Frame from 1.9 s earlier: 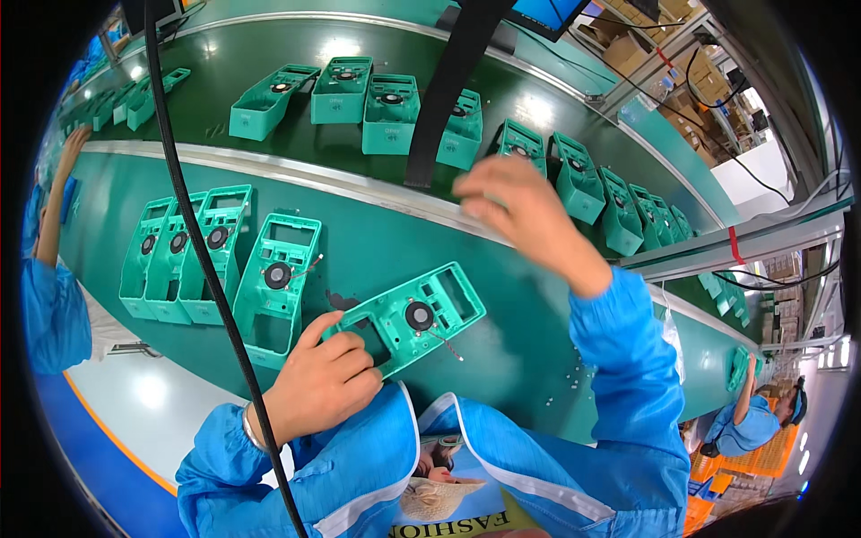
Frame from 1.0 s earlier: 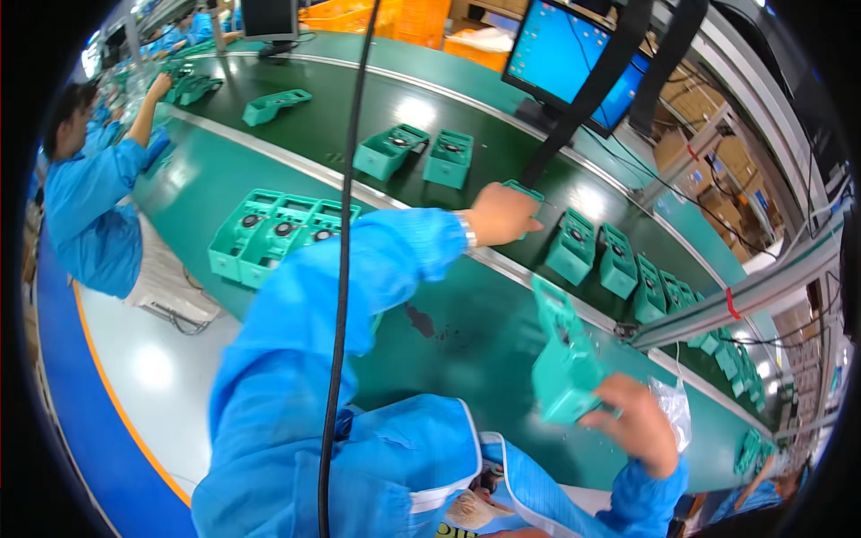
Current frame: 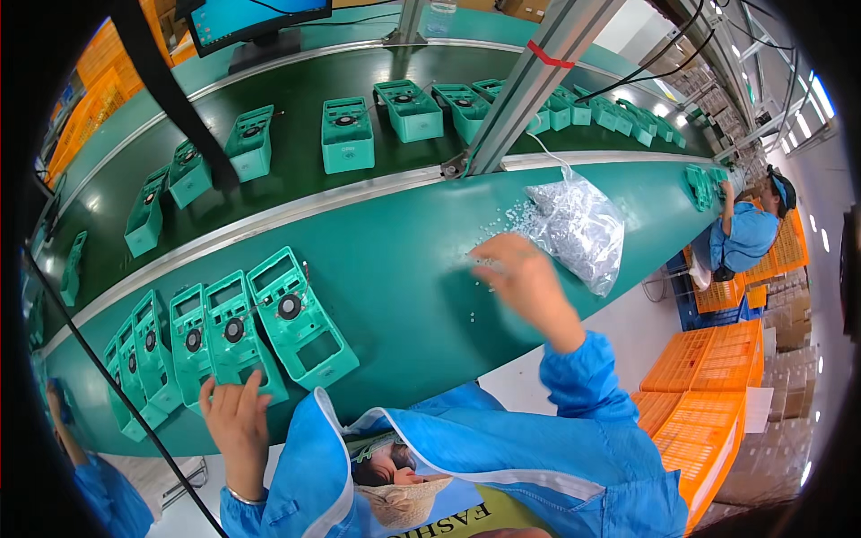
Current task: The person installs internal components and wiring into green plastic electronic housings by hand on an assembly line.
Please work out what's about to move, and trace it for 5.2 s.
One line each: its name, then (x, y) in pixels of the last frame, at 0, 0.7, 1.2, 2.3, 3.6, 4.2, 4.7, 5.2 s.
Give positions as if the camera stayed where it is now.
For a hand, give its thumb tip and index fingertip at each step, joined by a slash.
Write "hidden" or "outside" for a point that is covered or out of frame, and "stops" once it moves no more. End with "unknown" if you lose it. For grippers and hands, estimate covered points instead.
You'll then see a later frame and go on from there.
green plastic housing with fan: (299, 320) (294, 320) (294, 323) (359, 306) (314, 320) (311, 321) (316, 323) (331, 310)
left hand: (270, 400)/(255, 375) (338, 384)/(318, 359) (335, 377)/(313, 354) (371, 383)/(375, 362) (343, 386)/(340, 363) (344, 387)/(339, 366) (343, 388)/(341, 366) (348, 384)/(329, 362)
right hand: (472, 279)/(472, 262) (498, 208)/(500, 205) (481, 230)/(482, 226) (329, 287)/(326, 282) (501, 234)/(502, 229) (491, 242)/(492, 237) (494, 242)/(490, 239) (364, 300)/(357, 293)

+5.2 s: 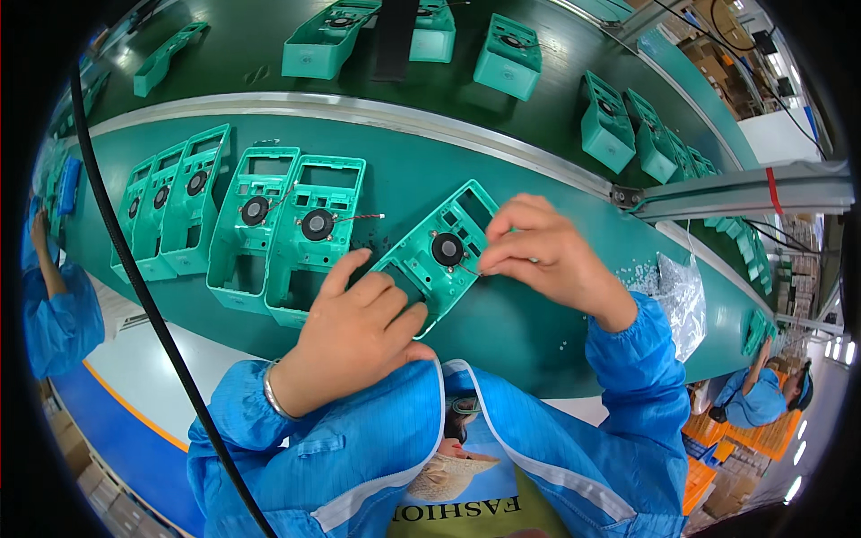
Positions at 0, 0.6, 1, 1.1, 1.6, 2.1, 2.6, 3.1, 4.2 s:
green plastic housing with fan: (436, 256) (432, 254) (431, 256) (431, 255) (435, 258) (431, 256) (240, 88) (292, 10) (332, 24)
green plastic housing with fan: (315, 238) (315, 238) (315, 238) (315, 238) (315, 238) (315, 238) (315, 238) (315, 238) (425, 256)
left hand: (422, 350)/(416, 318) (426, 350)/(422, 326) (425, 352)/(421, 327) (425, 352)/(421, 328) (424, 351)/(422, 326) (426, 345)/(420, 320) (243, 157)/(236, 163) (295, 26)/(284, 22) (405, 353)/(416, 325)
right hand: (491, 276)/(491, 266) (478, 288)/(470, 280) (481, 289)/(469, 282) (483, 287)/(472, 281) (484, 285)/(468, 281) (468, 284)/(464, 276) (518, 119)/(509, 107) (599, 277)/(601, 263) (597, 280)/(602, 275)

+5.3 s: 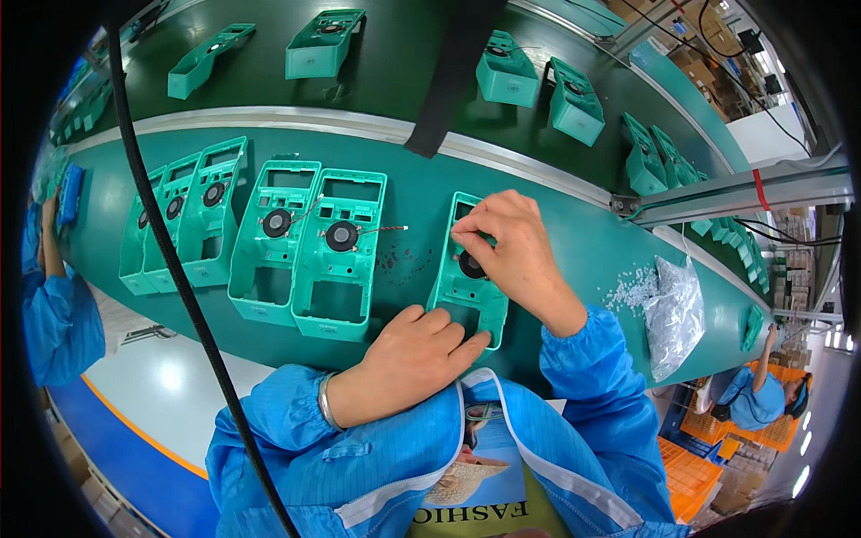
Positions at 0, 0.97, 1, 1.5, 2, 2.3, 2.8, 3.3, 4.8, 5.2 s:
green plastic housing with fan: (472, 273) (465, 273) (467, 273) (466, 271) (468, 270) (468, 274) (481, 271) (478, 270) (479, 270) (389, 94)
left hand: (455, 360)/(479, 337) (446, 364)/(473, 332) (445, 364)/(472, 332) (441, 368)/(467, 332) (441, 366)/(468, 332) (447, 368)/(472, 335) (449, 359)/(476, 335) (442, 352)/(444, 330) (437, 343)/(441, 328) (326, 170)/(308, 169)
right hand: (462, 237)/(462, 234) (600, 263)/(604, 254) (614, 267)/(619, 261) (617, 274)/(619, 272) (618, 276)/(620, 272) (623, 276)/(624, 274) (517, 279)/(520, 271) (509, 304)/(507, 294) (499, 296)/(497, 290) (587, 230)/(588, 215)

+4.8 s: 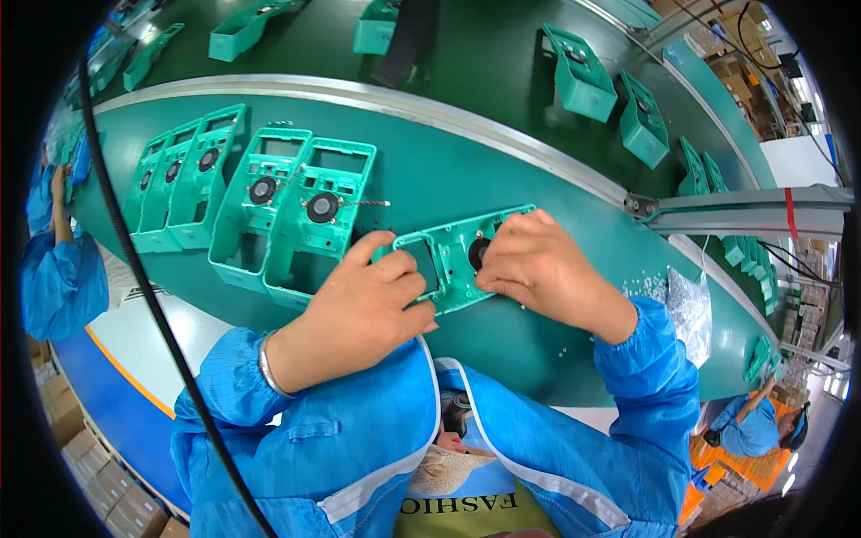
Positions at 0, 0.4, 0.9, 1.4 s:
green plastic housing with fan: (460, 260) (334, 60) (315, 11) (335, 7)
left hand: (414, 332)/(418, 317) (294, 144)/(281, 142) (326, 25)/(316, 23) (344, 324)/(321, 297)
right hand: (485, 289)/(484, 282) (589, 229)/(592, 213) (500, 273)/(493, 258) (638, 293)/(643, 288)

